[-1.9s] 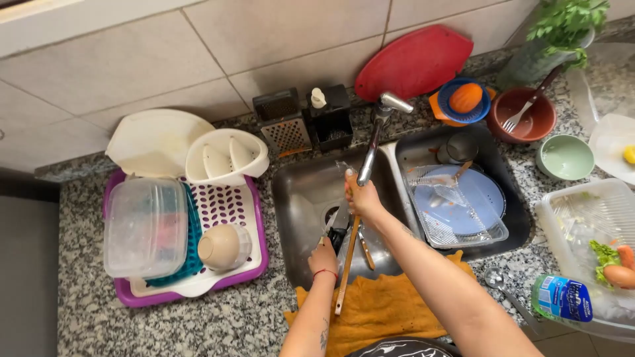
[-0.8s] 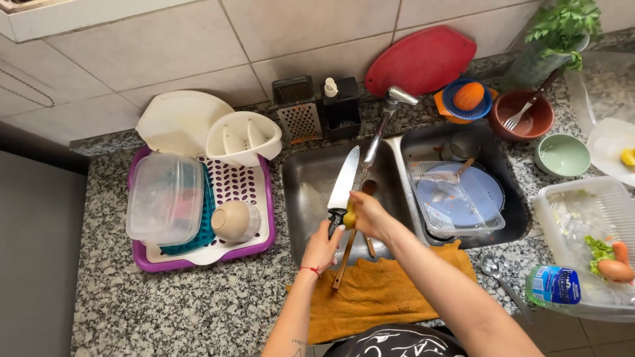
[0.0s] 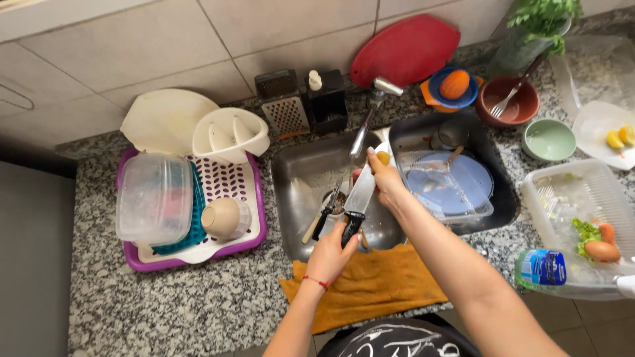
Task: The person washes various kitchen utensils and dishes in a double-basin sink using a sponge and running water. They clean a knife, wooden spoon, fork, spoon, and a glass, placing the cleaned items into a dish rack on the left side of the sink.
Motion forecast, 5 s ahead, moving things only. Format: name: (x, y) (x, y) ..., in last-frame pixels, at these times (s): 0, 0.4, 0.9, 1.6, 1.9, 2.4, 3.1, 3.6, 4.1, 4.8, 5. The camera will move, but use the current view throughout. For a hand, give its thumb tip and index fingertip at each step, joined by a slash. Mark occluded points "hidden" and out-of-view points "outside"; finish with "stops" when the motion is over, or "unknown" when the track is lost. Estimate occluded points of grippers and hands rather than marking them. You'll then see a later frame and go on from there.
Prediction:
large chef's knife with black handle: (359, 198) (344, 212) (331, 202) (332, 166) (303, 162) (362, 170) (344, 170) (313, 169) (379, 168) (129, 79) (126, 94)
yellow sponge: (382, 159) (376, 149) (339, 194) stops
left hand: (359, 238)/(348, 236) (338, 257)/(333, 255) (345, 227)/(343, 233) (327, 169)/(327, 176) (297, 163)/(300, 166) (356, 157)/(360, 162) (303, 160)/(307, 167) (272, 175)/(277, 180) (339, 163)/(339, 166) (106, 61)/(118, 97) (104, 78)/(96, 74)
right hand: (367, 149)/(365, 165) (367, 140)/(365, 149) (348, 164)/(335, 164) (368, 179)/(370, 170) (336, 162)/(338, 168) (405, 186)/(404, 169) (383, 172)/(379, 168) (341, 158)/(355, 164) (420, 162)/(417, 161) (344, 172)/(347, 178) (352, 169)/(351, 177)

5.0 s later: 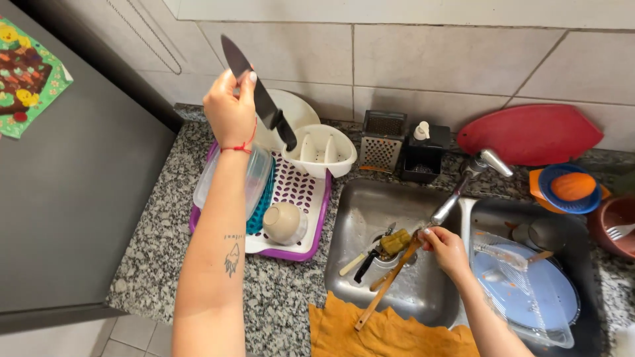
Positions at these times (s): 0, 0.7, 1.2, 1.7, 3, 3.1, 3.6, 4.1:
large chef's knife with black handle: (260, 95) (301, 167) (269, 128) (261, 133) (267, 142) (267, 142) hidden hidden
long wooden spoon: (390, 278) (390, 278) (390, 278) (390, 278) (403, 258) (403, 265) (391, 292) (394, 304)
yellow sponge: (395, 242) (395, 242) (395, 242) (395, 242) (441, 235) (432, 242) (428, 237) (441, 245)
left hand: (250, 77)/(245, 73) (288, 158)/(284, 160) (264, 187)/(265, 173) (229, 131)/(236, 122) (398, 270)/(401, 282) (398, 265)/(405, 283) (388, 293)/(392, 316) (392, 300)/(394, 327)
right hand: (423, 230)/(419, 237) (301, 231)/(313, 189) (278, 233)/(284, 211) (361, 253)/(358, 248) (433, 238)/(441, 234) (419, 242)/(427, 238) (428, 241)/(429, 243) (448, 227)/(441, 222)

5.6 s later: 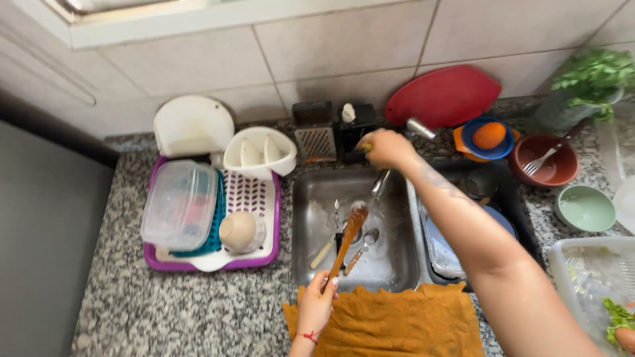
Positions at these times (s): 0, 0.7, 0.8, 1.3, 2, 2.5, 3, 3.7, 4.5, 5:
long wooden spoon: (337, 263) (328, 268) (342, 269) (364, 274) (342, 254) (346, 253) (340, 260) (350, 265) (344, 263) (352, 258)
yellow sponge: (366, 147) (432, 174) (419, 217) (387, 258) (367, 225) (384, 206) (366, 234) (396, 210) (390, 209) (375, 226)
steel wool scourer: hidden (413, 159) (401, 202) (377, 240) (363, 207) hidden hidden (385, 201) (382, 202) hidden
left hand: (334, 279)/(339, 278) (329, 279)/(332, 282) (341, 277)/(345, 274) (360, 284)/(364, 269) (339, 263)/(346, 256) (341, 259)/(344, 248) (343, 267)/(343, 246) (351, 269)/(354, 249) (339, 271)/(345, 252) (348, 267)/(349, 245)
right hand: (374, 154)/(357, 148) (416, 162)/(432, 160) (406, 206)/(414, 195) (373, 251)/(376, 233) (363, 225)/(356, 216) (384, 201)/(382, 196) (360, 231)/(359, 224) (387, 202)/(390, 207) (393, 198)/(384, 196) (378, 196)/(377, 209)

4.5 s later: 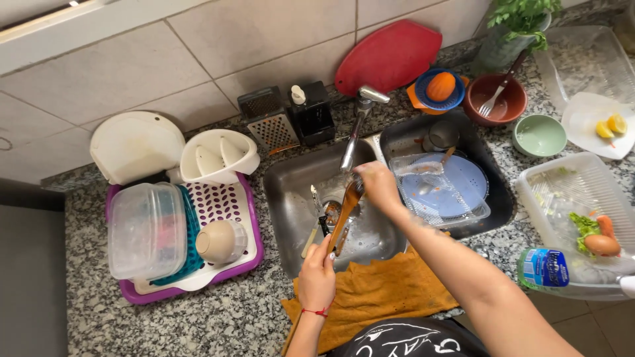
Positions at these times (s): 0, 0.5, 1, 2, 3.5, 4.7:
long wooden spoon: (330, 246) (337, 240) (350, 232) (325, 222) (380, 151) (304, 237)
yellow sponge: (362, 181) (353, 202) (365, 199) (353, 237) stops
steel wool scourer: (354, 177) hidden hidden hidden (370, 216) (370, 216)
left hand: (328, 255)/(329, 235) (336, 249)/(331, 227) (339, 252)/(345, 248) (298, 272)/(309, 282) (370, 150)/(371, 169) (306, 237)/(304, 236)
right hand: (363, 170)/(354, 170) (348, 172)/(351, 185) (353, 168)/(353, 174) (337, 215)/(334, 211) (435, 105)/(428, 106) (338, 166)/(340, 175)

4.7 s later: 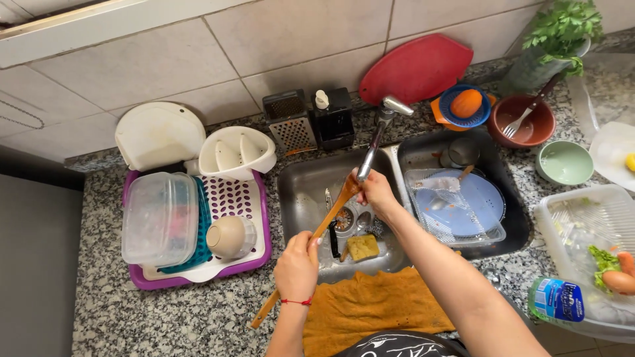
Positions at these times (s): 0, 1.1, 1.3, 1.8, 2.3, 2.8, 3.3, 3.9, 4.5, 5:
long wooden spoon: (314, 240) (153, 241) (102, 177) (175, 161) (160, 166) stops
yellow sponge: (362, 247) (362, 247) (362, 247) (362, 247) (363, 248) (368, 217) (363, 192) (347, 201) (354, 205) (351, 206)
small black-handled knife: (331, 224) (331, 224) (331, 224) (331, 224) (335, 216) (347, 205) (354, 212) (347, 197) (346, 193) (359, 187)
left hand: (315, 240)/(313, 239) (148, 238)/(154, 233) (102, 174)/(106, 170) (171, 152)/(171, 143) (344, 231)/(331, 233) (343, 212)/(349, 220) (354, 221)/(360, 233) (338, 221)/(343, 230) (353, 200)/(345, 183) (361, 187)/(360, 176)
right hand: (353, 172)/(354, 181) (362, 187)/(358, 189) (351, 206)/(350, 208) (342, 168)/(340, 177) (371, 245)/(367, 239) (361, 216)/(366, 215) (354, 199)/(350, 193) (336, 195)/(341, 202) (349, 203)/(351, 200) (356, 200)/(354, 196)

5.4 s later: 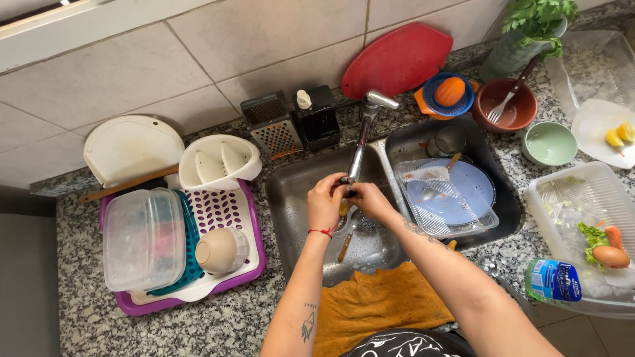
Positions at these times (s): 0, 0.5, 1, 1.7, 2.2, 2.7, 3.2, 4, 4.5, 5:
yellow sponge: (343, 208) (343, 208) (343, 208) (341, 196) (344, 199) (342, 204) (342, 195) (356, 194) (363, 214) (330, 183)
small black-handled knife: (347, 188) (200, 162) (191, 149) stops
cream-handled table knife: (315, 244) (315, 244) (315, 244) (324, 238) (330, 197) (338, 215) (332, 208) (350, 192) (349, 195) (156, 165)
left hand: (347, 186)/(346, 175) (185, 169)/(177, 162) (191, 155)/(145, 139) (326, 255)/(319, 248) (326, 218)/(336, 219) (340, 223)/(346, 228) (336, 211)/(329, 195) (349, 185)/(349, 182) (343, 184)/(343, 180) (128, 166)/(125, 163)
right hand: (343, 201)/(345, 197) (323, 165)/(323, 178) (353, 197)/(353, 194) (358, 215)/(346, 203) (342, 190)/(344, 196) (333, 202)/(337, 212) (336, 198)/(344, 196) (359, 198)/(366, 197) (359, 209)/(366, 215) (322, 167)/(326, 177)

